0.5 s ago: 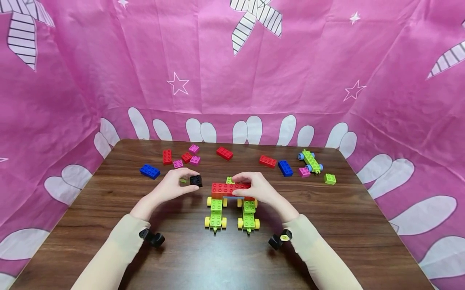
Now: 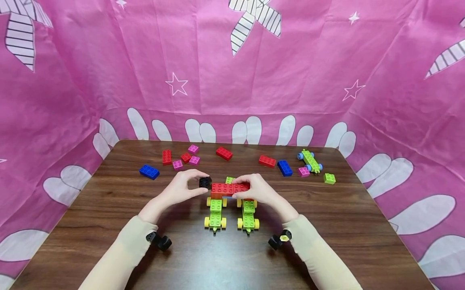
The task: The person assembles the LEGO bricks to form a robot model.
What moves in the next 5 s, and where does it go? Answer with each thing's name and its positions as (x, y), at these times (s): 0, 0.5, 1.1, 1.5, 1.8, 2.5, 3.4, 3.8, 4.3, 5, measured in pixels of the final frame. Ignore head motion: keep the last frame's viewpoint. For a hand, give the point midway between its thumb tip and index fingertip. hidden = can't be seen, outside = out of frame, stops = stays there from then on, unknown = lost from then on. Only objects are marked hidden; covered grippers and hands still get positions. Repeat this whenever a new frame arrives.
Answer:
left hand: (211, 185) (214, 188) (217, 188) (217, 188) (217, 189) (218, 189) (217, 188) (218, 188) (220, 186) (228, 183)
right hand: (236, 191) (235, 191) (235, 191) (235, 192) (235, 192) (235, 192) (235, 191) (235, 189) (243, 187) (254, 189)

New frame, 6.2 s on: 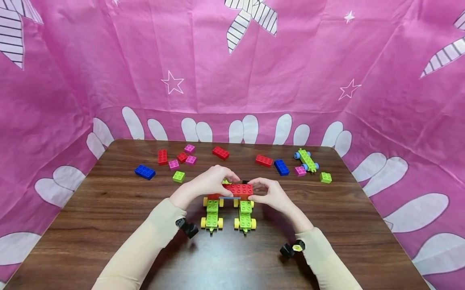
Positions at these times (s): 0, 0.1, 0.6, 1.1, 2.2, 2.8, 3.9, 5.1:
red and green wheeled brick assembly: (230, 202) (230, 202) (230, 202) (224, 202) (220, 204) stops
left hand: (241, 190) (240, 192) (239, 193) (233, 193) stops

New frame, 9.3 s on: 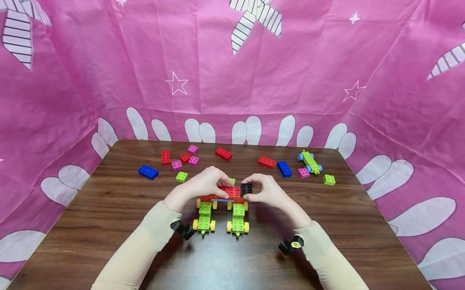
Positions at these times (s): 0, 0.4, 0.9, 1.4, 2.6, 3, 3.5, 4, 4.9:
black square brick: hidden hidden (202, 184) (200, 186) (201, 187) (207, 186) (219, 186) (229, 184) (240, 180)
black square brick: (246, 188) (246, 189) (246, 189) (246, 189) (248, 188) (254, 189) (265, 188) (273, 186) (283, 182)
red and green wheeled brick assembly: (222, 205) (222, 205) (222, 205) (222, 205) (223, 205) (229, 205) (240, 204) (249, 202) (260, 197)
left hand: (235, 194) (233, 191) (221, 187) (210, 188) (209, 191) (215, 191) (227, 190) (237, 188) (248, 182)
right hand: (247, 192) (247, 192) (248, 191) (250, 192) (253, 192) (259, 192) (271, 191) (280, 189) (291, 185)

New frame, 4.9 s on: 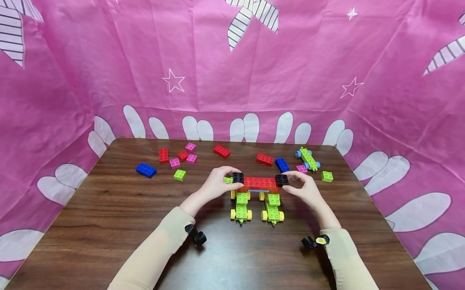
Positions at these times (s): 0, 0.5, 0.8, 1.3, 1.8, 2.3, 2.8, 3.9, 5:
lime green square brick: (179, 175) (179, 175) (179, 175) (179, 175) (179, 175) (179, 175) (179, 175) (180, 175) (197, 168)
left hand: (246, 180) (247, 179) (247, 179) (246, 179) (228, 171) (197, 168) (186, 172) (183, 176) (202, 169)

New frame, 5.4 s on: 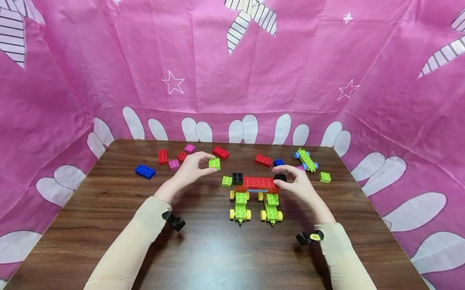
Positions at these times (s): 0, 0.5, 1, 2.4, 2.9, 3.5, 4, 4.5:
lime green square brick: (214, 164) (238, 166) (252, 171) (254, 177) stops
left hand: (220, 165) (243, 167) (258, 174) (257, 178) stops
right hand: (279, 177) (273, 171) (264, 172) (263, 178) (262, 180) (263, 182) (262, 186) (262, 186)

